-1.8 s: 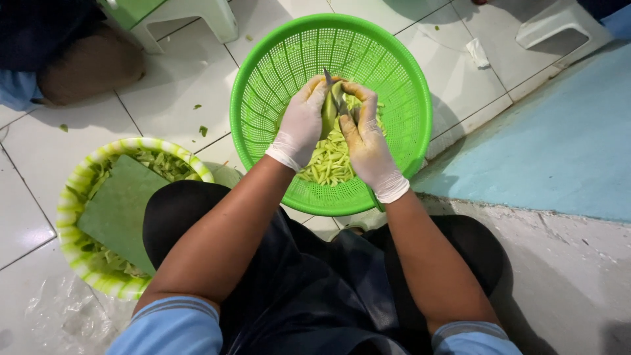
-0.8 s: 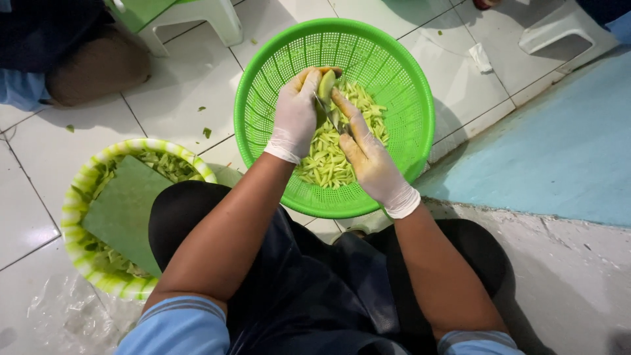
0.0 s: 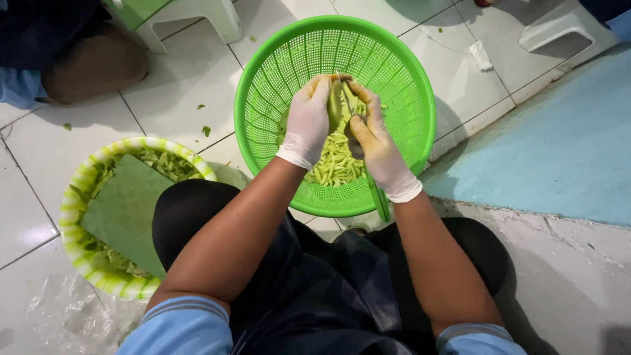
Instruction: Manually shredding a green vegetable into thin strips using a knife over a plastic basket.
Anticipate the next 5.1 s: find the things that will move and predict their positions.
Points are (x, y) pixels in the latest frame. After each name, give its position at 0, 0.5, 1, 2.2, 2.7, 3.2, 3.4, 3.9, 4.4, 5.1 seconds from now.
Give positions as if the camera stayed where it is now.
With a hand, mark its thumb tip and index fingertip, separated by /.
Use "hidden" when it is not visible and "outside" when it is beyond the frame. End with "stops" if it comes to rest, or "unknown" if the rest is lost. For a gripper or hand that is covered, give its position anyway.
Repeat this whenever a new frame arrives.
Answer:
peeled green vegetable wedge: (334, 102) (325, 86) (337, 96) (326, 88) (337, 95) (333, 95) (326, 89) (332, 88) (337, 92) (342, 98)
left hand: (332, 79)/(348, 81) (320, 68)/(334, 74) (329, 76)/(343, 76) (318, 68)/(342, 70) (328, 76)/(348, 76) (327, 76)/(342, 72) (319, 70)/(342, 72) (320, 69)/(343, 73) (326, 75)/(342, 78) (332, 82)/(345, 86)
right hand: (356, 117)/(353, 89) (346, 138)/(338, 92) (350, 119)/(344, 85) (343, 138)/(334, 96) (350, 123)/(342, 86) (367, 112)/(357, 88) (357, 129)/(344, 100) (345, 134)/(341, 95) (359, 126)/(347, 98) (354, 117)/(348, 85)

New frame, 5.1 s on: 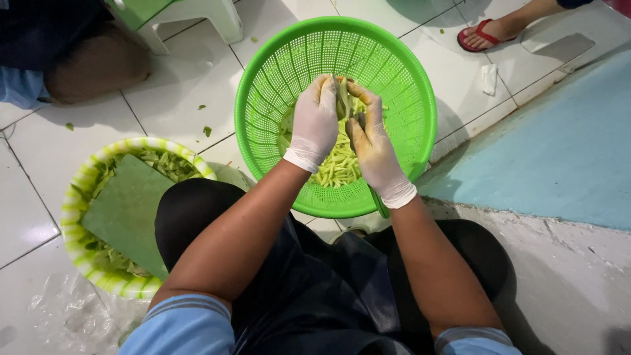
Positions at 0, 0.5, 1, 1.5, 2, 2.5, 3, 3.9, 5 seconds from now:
green-handled knife: (360, 146) (369, 152) (367, 150) (367, 147) (371, 141) (378, 148) (375, 149) (383, 147) (367, 151)
peeled green vegetable wedge: (341, 99) (334, 84) (337, 82) (346, 83) (356, 96) (349, 88) (347, 85) (330, 94) (348, 71)
left hand: (331, 82)/(345, 87) (328, 81)/(336, 66) (343, 86)/(340, 72) (353, 88)/(347, 74) (367, 99)/(361, 85) (356, 88)/(353, 81) (355, 83)/(346, 78) (357, 91)/(350, 83) (356, 81)/(351, 56)
right hand: (353, 118)/(347, 86) (366, 119)/(361, 97) (363, 118)/(354, 85) (366, 118)/(359, 87) (376, 113)/(366, 98) (380, 114)/(363, 94) (377, 116)/(365, 84) (384, 109)/(379, 85) (369, 119)/(359, 86)

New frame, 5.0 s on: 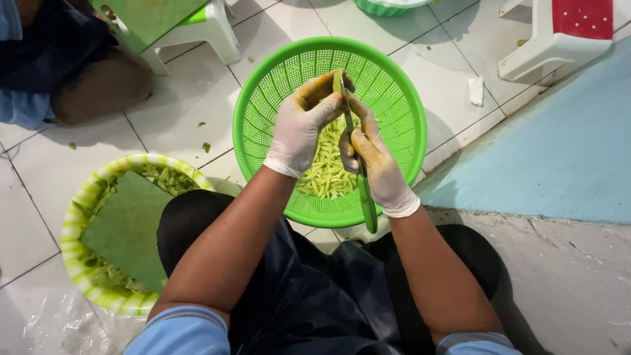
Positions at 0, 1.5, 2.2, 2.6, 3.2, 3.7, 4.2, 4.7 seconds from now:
green-handled knife: (358, 158) (355, 155) (352, 146) (361, 143) (352, 148) (356, 150) (360, 164) (354, 154)
peeled green vegetable wedge: (337, 85) (325, 102) (331, 94) (328, 115) (335, 98) (339, 110) (319, 101) (329, 98)
left hand: (345, 94)/(340, 72) (334, 102)/(329, 93) (331, 95)/(325, 86) (350, 121)/(343, 113) (330, 104)/(329, 92) (342, 119)/(341, 105) (321, 109)/(329, 87) (338, 101)/(330, 86)
right hand: (358, 128)/(348, 98) (358, 126)/(344, 106) (339, 136)/(338, 104) (349, 126)/(349, 103) (338, 137)/(340, 99) (347, 130)/(347, 102) (354, 129)/(348, 97) (340, 134)/(338, 97)

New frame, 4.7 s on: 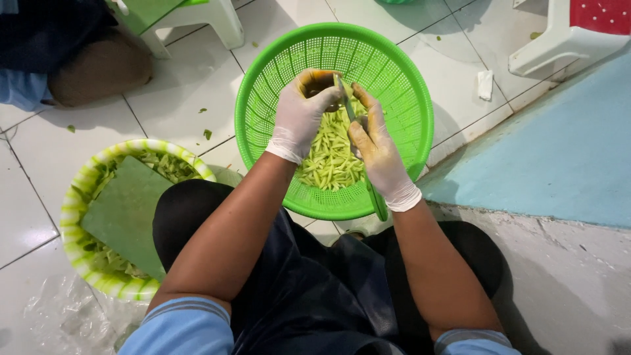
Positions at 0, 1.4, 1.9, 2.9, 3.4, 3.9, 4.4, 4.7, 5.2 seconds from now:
green-handled knife: (361, 146) (361, 141) (394, 107) (382, 121) (376, 142) (361, 160) (348, 151) (345, 148) (361, 149)
peeled green vegetable wedge: (337, 87) (347, 100) hidden hidden hidden hidden hidden hidden hidden
peeled green vegetable chunk: hidden hidden hidden (325, 80) (345, 78) (331, 91) (324, 97) (323, 100) (353, 102)
left hand: (347, 90)/(338, 74) (347, 102)/(344, 94) (335, 48)/(338, 44) (327, 91)/(326, 69) (321, 41)/(363, 60) (313, 57)/(337, 68) (312, 61)/(337, 78) (311, 64)/(334, 81) (338, 69)/(364, 87)
right hand: (347, 125)/(347, 86) (350, 122)/(354, 101) (386, 55)/(378, 34) (374, 68)/(360, 40) (382, 113)/(369, 78) (352, 131)/(344, 92) (340, 128)/(338, 101) (337, 131)/(339, 109) (363, 126)/(360, 110)

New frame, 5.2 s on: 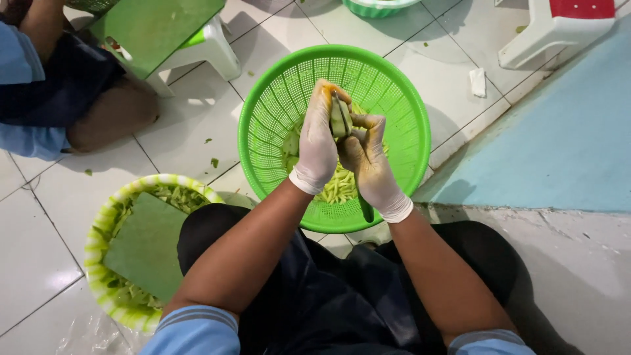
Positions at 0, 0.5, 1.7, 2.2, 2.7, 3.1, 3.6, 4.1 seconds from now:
green-handled knife: (354, 158) (355, 158) (381, 136) (408, 155) (380, 157) (369, 164) (348, 159) (356, 166)
peeled green vegetable chunk: (339, 116) (337, 117) (372, 113) (341, 106) (344, 106) (336, 114) (315, 109) (319, 114)
left hand: (321, 89)/(348, 102) (308, 84)/(352, 90) (362, 112)/(357, 108) (350, 108)/(346, 102) (332, 119)/(331, 88) (333, 111)/(326, 103) (309, 109)/(306, 93) (322, 112)/(315, 102)
right hand: (352, 137)/(349, 123) (354, 136)/(352, 121) (375, 127)/(382, 94) (416, 101)/(387, 128) (376, 120)/(358, 103) (359, 133)/(348, 109) (332, 151)/(332, 117) (346, 141)/(334, 120)

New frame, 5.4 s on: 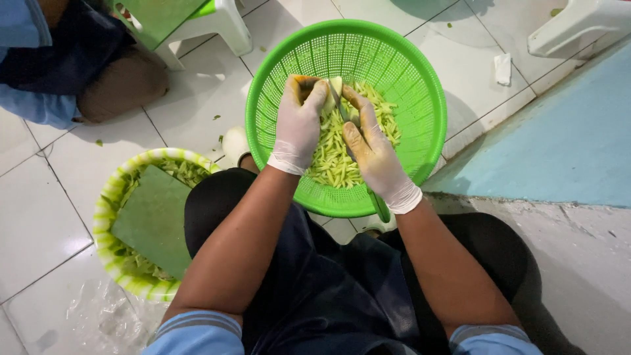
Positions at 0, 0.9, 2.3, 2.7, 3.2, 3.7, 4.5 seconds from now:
green-handled knife: (357, 150) (356, 148) (364, 138) stops
peeled green vegetable chunk: (333, 93) (331, 93) (336, 91) (337, 94) (334, 93) (344, 102) (342, 100)
left hand: (325, 83)/(321, 82) (326, 81)/(320, 82) (334, 84)/(329, 81) (335, 89)/(330, 81) (339, 87)/(331, 87) (343, 106)/(341, 99) (339, 100)/(338, 95)

